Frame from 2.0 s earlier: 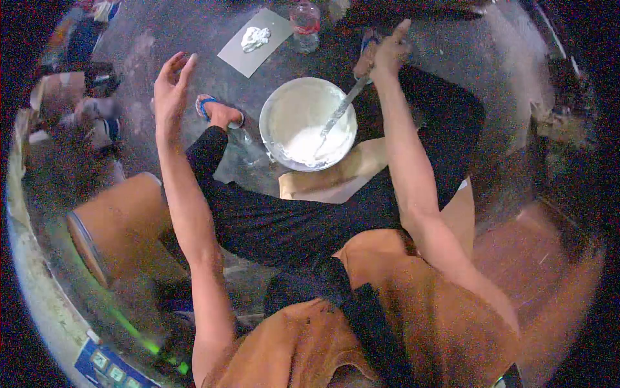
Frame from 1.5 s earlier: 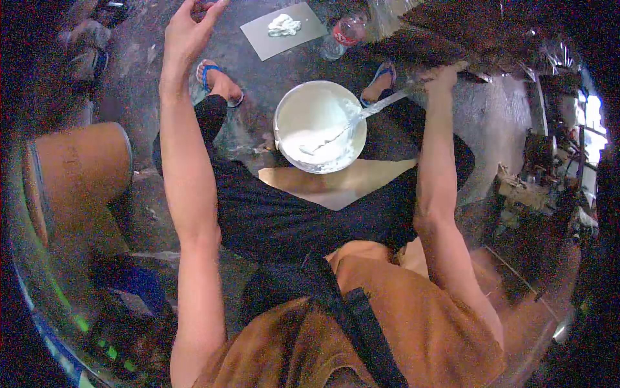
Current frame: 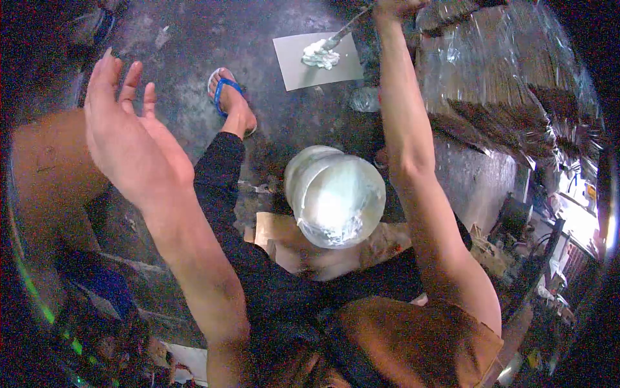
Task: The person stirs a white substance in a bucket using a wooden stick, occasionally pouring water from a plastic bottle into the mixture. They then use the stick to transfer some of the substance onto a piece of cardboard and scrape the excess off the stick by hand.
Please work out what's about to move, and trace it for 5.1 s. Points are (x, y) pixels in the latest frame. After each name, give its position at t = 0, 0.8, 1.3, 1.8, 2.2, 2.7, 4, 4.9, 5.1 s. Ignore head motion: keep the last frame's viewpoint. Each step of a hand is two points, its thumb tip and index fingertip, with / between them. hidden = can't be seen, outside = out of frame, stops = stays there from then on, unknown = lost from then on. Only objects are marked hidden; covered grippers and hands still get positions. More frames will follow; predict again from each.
wooden stirring stick: (360, 16) (536, 133) (399, 201) (415, 224) (410, 235) (430, 250) (415, 230) stops
clear plastic bottle with red label: (367, 99) (367, 99) (367, 99) (367, 99) (367, 99) (367, 99) (400, 66) (263, 166) (262, 168)
left hand: (106, 67)/(113, 56) (173, 8)/(162, 13) (200, 5)/(202, 7) outside outside/(262, 1) (298, 30)/(281, 35) (436, 110)/(442, 72) (273, 201)/(308, 170) (275, 202)/(313, 173)

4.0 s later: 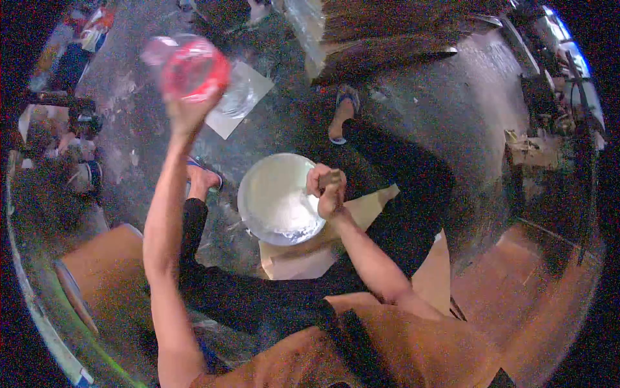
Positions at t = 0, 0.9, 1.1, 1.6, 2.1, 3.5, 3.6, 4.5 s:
wooden stirring stick: (329, 182) (320, 181) (323, 180) (327, 181) (331, 183) (338, 181) (338, 178) (348, 188)
clear plastic bottle with red label: (199, 74) (201, 205) (199, 207) (202, 205) (201, 204) (216, 186) (210, 164) (286, 88)
left hand: (220, 78)/(195, 56) (203, 222)/(209, 187) (203, 222)/(210, 188) (214, 217)/(213, 184) (213, 217)/(213, 182) (214, 201)/(214, 163) (214, 181)/(205, 143) (281, 104)/(270, 83)
right hand: (330, 184)/(316, 188) (323, 174)/(311, 182) (330, 170)/(316, 176) unknown

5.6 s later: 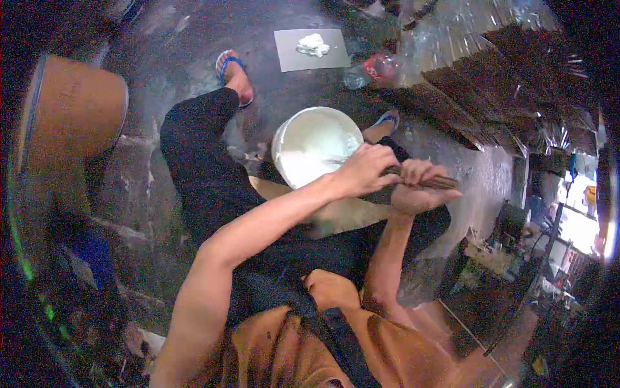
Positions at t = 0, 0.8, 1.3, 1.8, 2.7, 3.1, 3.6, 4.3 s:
wooden stirring stick: (389, 170) (356, 144) (353, 142) (349, 128) (357, 127) (372, 150) (353, 170) (371, 145)
left hand: (396, 178)/(395, 165) (362, 151)/(357, 142) (357, 147)/(352, 139) (356, 133)/(350, 128) (352, 129)/(349, 123) (350, 107)/(349, 102) (270, 41)/(291, 43) (245, 30)/(253, 26)
right hand: (461, 197)/(426, 178) (415, 158)/(381, 148) (413, 150)/(382, 142) (410, 130)/(379, 124) (407, 122)/(375, 117) (431, 135)/(397, 129) (407, 148)/(378, 154) (441, 142)/(405, 138)

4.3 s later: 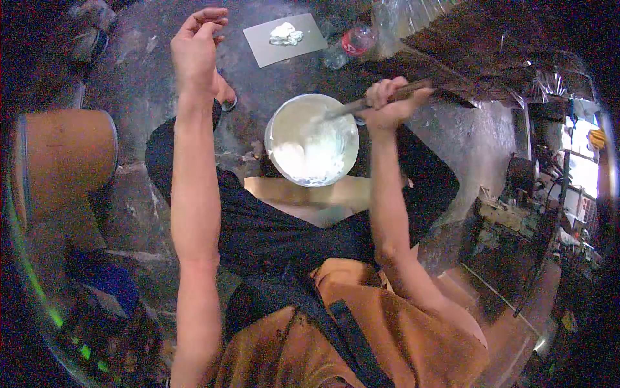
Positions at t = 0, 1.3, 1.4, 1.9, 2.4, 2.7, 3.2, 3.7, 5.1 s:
wooden stirring stick: (360, 105) (339, 134) (344, 110) (343, 114) (355, 115) (349, 136) (355, 133) (353, 121) (366, 116)
left hand: (213, 14)/(220, 10) (233, 6)/(237, 5) (235, 5)/(239, 7) (239, 11)/(244, 15) (240, 14)/(245, 17) (243, 19)/(246, 21) (246, 18)/(250, 21) (220, 12)/(237, 23) (213, 19)/(228, 17)
right hand: (432, 91)/(394, 93) (382, 112)/(352, 118) (385, 88)/(355, 94) (382, 99)/(354, 104) (423, 111)/(375, 110) (420, 109)/(375, 117) (437, 114)/(388, 118) (438, 100)/(389, 104) (446, 114)/(406, 109)

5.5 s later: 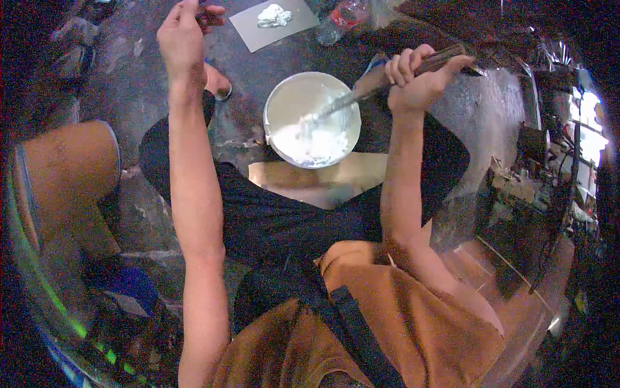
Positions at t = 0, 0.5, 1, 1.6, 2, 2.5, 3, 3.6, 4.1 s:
wooden stirring stick: (373, 85) (366, 73) (342, 78) (323, 95) (332, 64) (330, 65) (321, 70) (316, 93) (354, 103)
right hand: (467, 67)/(416, 70) (453, 60)/(405, 60) (411, 67)/(363, 70) (383, 76)/(341, 85) (365, 52)/(329, 58) (368, 50)/(336, 62) (381, 54)/(335, 61) (386, 63)/(339, 82) (446, 67)/(391, 74)

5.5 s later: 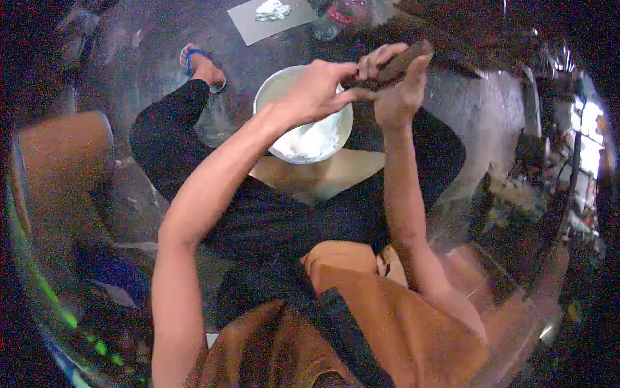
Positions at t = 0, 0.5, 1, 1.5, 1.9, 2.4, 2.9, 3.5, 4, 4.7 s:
wooden stirring stick: (366, 80) (399, 90) (406, 89) (378, 89) (388, 90) (367, 90) (355, 89) (392, 110) (402, 98) (365, 110)
left hand: (369, 98)/(359, 81) (377, 101)/(371, 94) (385, 92)/(377, 88) (366, 91)/(358, 85) (378, 90)/(371, 85) (356, 90)/(353, 85) (350, 92)/(345, 87) (389, 96)/(384, 90) (395, 97)/(388, 89) (364, 99)/(362, 92)
right hand: (427, 61)/(382, 60) (434, 81)/(398, 87) (443, 82)/(409, 88) (407, 85)/(379, 87) (423, 84)/(391, 86) (400, 79)/(373, 85) (389, 75)/(365, 83) (441, 80)/(413, 81) (446, 84)/(417, 86) (403, 73)/(386, 80)

